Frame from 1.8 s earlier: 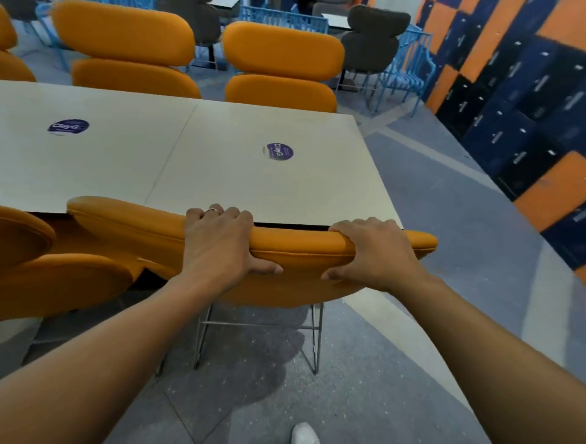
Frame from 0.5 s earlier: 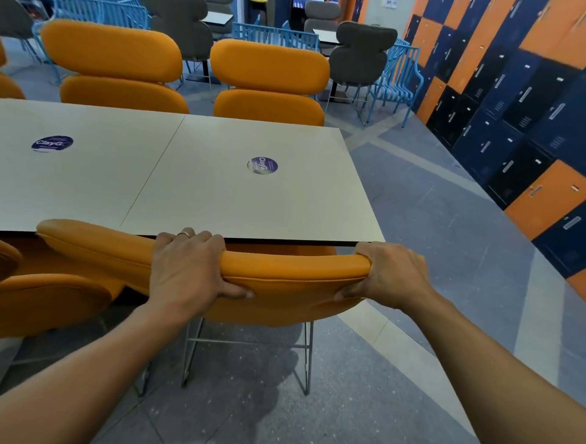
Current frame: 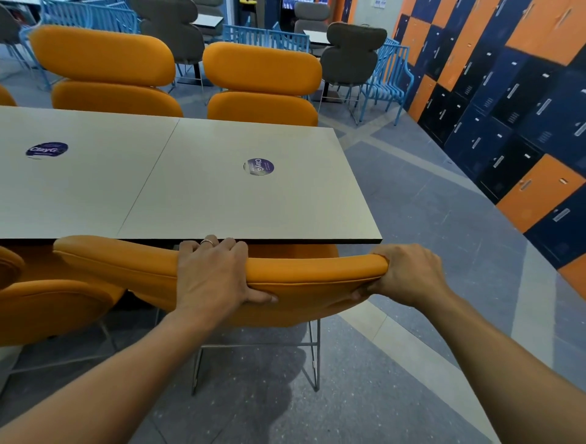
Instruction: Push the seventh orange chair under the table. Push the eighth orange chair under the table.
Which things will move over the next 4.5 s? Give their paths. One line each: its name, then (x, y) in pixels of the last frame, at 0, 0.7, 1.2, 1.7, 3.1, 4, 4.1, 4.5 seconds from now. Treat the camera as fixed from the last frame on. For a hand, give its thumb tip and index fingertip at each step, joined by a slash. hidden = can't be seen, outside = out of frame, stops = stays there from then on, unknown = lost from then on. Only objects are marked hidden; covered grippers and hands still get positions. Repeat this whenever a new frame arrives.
orange padded chair: (32, 298) (32, 298) (32, 298) (32, 298) (32, 298) outside outside outside
left hand: (285, 300)/(241, 269) (295, 293)/(250, 266) (287, 290)/(258, 253) (186, 284)/(176, 270) outside outside outside outside
right hand: (351, 294)/(372, 270) (358, 285)/(369, 258) (357, 287)/(368, 247) (281, 293)/(280, 260) outside outside outside outside

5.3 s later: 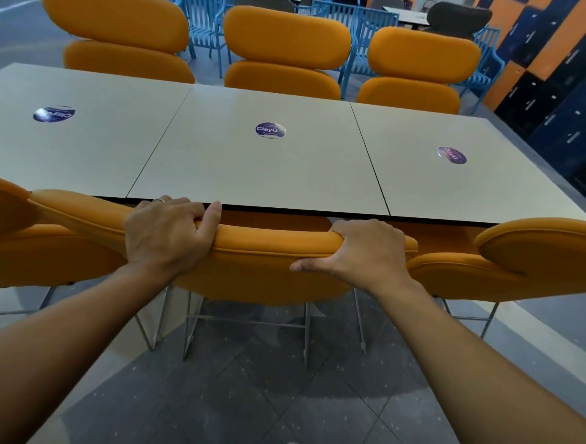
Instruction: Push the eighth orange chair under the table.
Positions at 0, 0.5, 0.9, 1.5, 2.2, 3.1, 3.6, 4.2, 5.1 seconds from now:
orange padded chair: (252, 261) (261, 261) (258, 263) (256, 263) (254, 262) (262, 254) (265, 251) (263, 251) (269, 246)
left hand: (217, 199)/(202, 224) (248, 206)/(228, 242) (238, 203)/(221, 236) (230, 218)/(214, 235) (233, 271)/(194, 238) (272, 249)/(225, 231) (289, 238)/(242, 222) (269, 246)/(225, 223) (135, 221)/(128, 205)
right hand: (295, 265)/(334, 246) (328, 261)/(357, 242) (318, 262)/(358, 248) (311, 269)/(345, 249) (294, 268)/(331, 240) (322, 247)/(349, 221) (335, 236)/(360, 216) (320, 246)/(351, 224) (255, 214)/(260, 201)

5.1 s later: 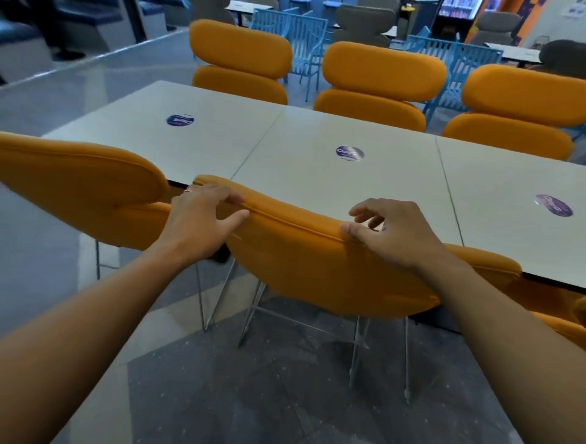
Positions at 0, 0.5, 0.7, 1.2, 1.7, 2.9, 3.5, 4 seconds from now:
orange padded chair: (87, 192) (87, 192) (87, 192) (87, 192) (87, 192) (48, 178) (17, 173) (19, 179)
left hand: (248, 209)/(243, 196) (80, 207)/(83, 197) (25, 206)/(31, 197) outside (0, 115)/(8, 117) outside outside outside
right hand: (342, 222)/(347, 212) (176, 204)/(186, 193) (134, 204)/(146, 194) (88, 152)/(105, 140) (61, 130)/(89, 126) (18, 145)/(82, 154) outside/(17, 155) outside/(37, 156)

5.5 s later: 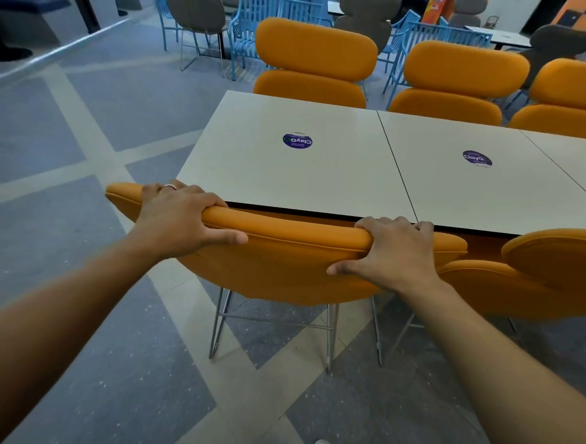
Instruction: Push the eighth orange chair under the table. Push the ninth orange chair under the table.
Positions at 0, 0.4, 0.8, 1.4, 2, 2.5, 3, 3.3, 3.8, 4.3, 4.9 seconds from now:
orange padded chair: (279, 258) (284, 259) (270, 250) (280, 254) (276, 253) (284, 252) stops
left hand: (245, 228)/(223, 206) (250, 243)/(215, 222) (227, 224)/(197, 203) (242, 236)/(206, 213) (238, 233)/(206, 209) (169, 192)/(164, 186) (49, 185)/(50, 177) (39, 178)/(40, 167) (63, 122)/(65, 116) (85, 94)/(90, 91) (89, 68)/(96, 67)
right hand: (325, 265)/(352, 226) (327, 262)/(353, 233) (301, 251)/(336, 231) (317, 253)/(345, 226) (313, 255)/(344, 229) (278, 226)/(296, 216) (193, 179)/(205, 178) (158, 159)/(175, 156) (132, 125)/(147, 124) (123, 103)/(138, 98) (118, 84)/(134, 80)

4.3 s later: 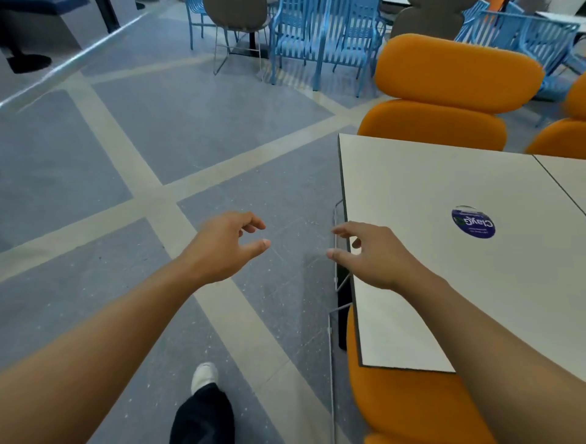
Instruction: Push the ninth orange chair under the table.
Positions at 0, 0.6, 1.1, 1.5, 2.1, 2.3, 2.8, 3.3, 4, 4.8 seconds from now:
orange padded chair: (451, 93) (451, 93) (451, 93) (451, 93) (451, 93) (451, 93) (451, 93) (451, 93) (451, 93) (438, 86)
left hand: (269, 241)/(265, 226) (219, 153)/(222, 147) (254, 110)/(255, 108) (272, 82)/(275, 80) (298, 51)/(305, 50) (312, 48)/(320, 47) (360, 45)/(368, 46) (392, 41)/(402, 43) (433, 36)/(443, 40) (467, 43)/(485, 42)
right hand: (327, 249)/(331, 225) (259, 174)/(273, 161) (278, 131)/(290, 125) (291, 105)/(301, 103) (313, 65)/(326, 67) (326, 61)/(340, 63) (368, 59)/(379, 64) (395, 55)/(407, 62) (432, 31)/(445, 33) (445, 41)/(451, 46)

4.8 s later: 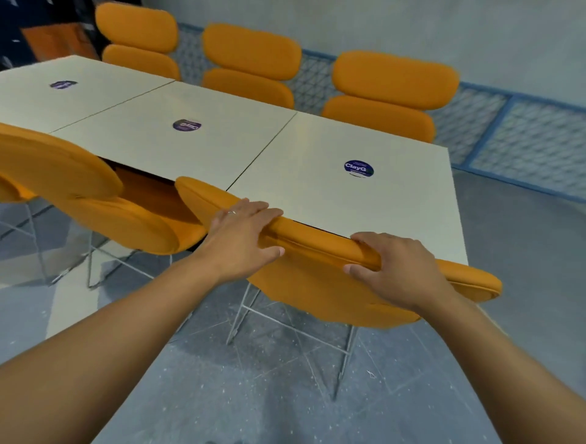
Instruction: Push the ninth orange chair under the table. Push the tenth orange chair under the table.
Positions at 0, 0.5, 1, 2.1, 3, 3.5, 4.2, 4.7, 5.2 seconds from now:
orange padded chair: (316, 273) (315, 268) (310, 269) (327, 276) (329, 277) (325, 265) stops
left hand: (284, 245)/(282, 204) (265, 247)/(265, 203) (254, 245)/(254, 207) (289, 264)/(277, 226) (288, 256)/(283, 211) (225, 228)/(224, 197) (3, 215)/(9, 191) outside outside
right hand: (343, 261)/(351, 231) (353, 278)/(385, 247) (339, 281)/(381, 272) (389, 287)/(430, 280) (391, 282)/(415, 263) (293, 251)/(305, 235) (87, 228)/(106, 208) (23, 145)/(60, 122) outside/(34, 123)

